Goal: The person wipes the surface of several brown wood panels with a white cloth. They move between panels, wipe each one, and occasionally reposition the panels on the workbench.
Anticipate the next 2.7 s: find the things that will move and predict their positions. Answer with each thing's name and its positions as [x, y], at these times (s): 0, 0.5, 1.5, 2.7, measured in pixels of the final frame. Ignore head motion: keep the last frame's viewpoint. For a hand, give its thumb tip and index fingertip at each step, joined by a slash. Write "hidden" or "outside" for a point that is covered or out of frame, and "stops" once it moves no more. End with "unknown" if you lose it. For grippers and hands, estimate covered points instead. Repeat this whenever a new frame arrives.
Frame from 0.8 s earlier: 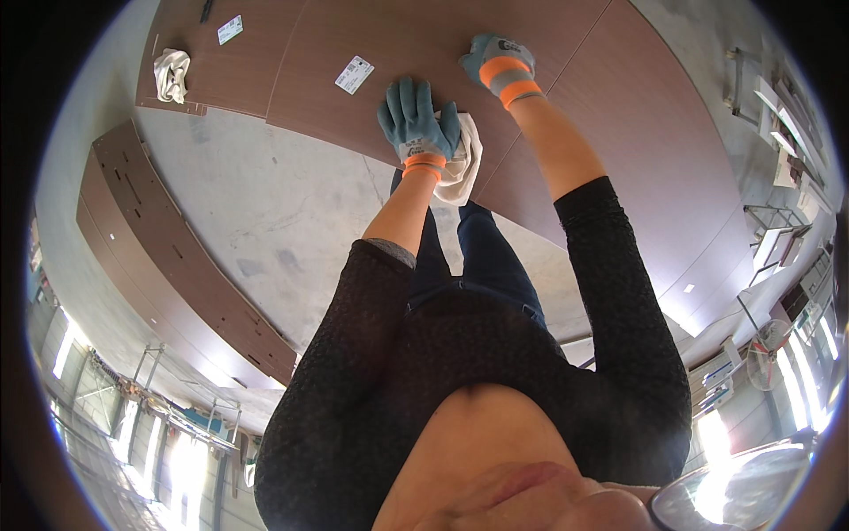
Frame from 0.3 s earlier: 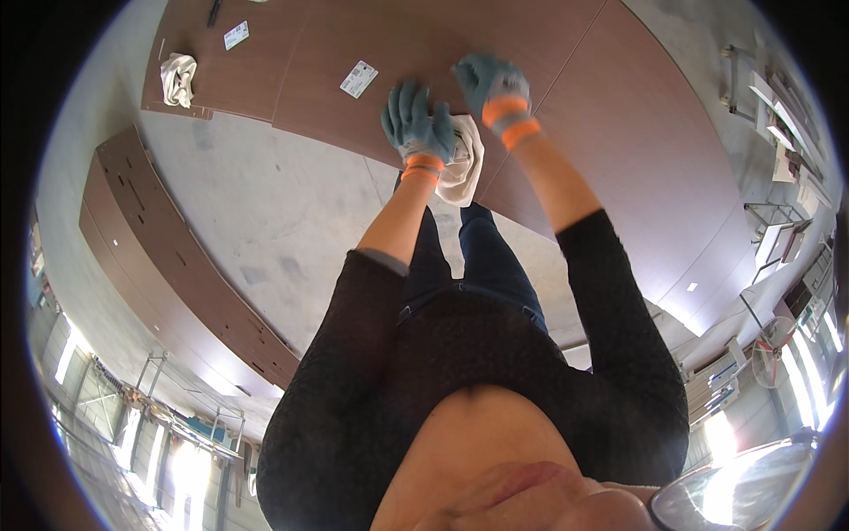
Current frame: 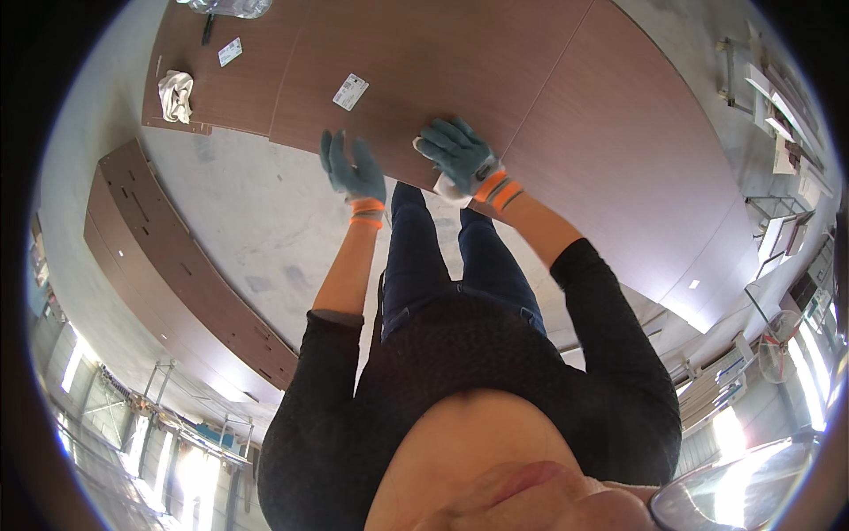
white wiping cloth: [448, 181] [376, 197] [409, 82] [337, 55]
crumpled white rag: [175, 96] [175, 96] [175, 96] [210, 158]
left hand: [355, 141]/[342, 132] [323, 200]/[314, 194] [320, 229]/[315, 230] [227, 162]/[222, 149]
right hand: [438, 162]/[424, 139] [370, 179]/[352, 175] [414, 90]/[407, 74] [358, 43]/[353, 24]

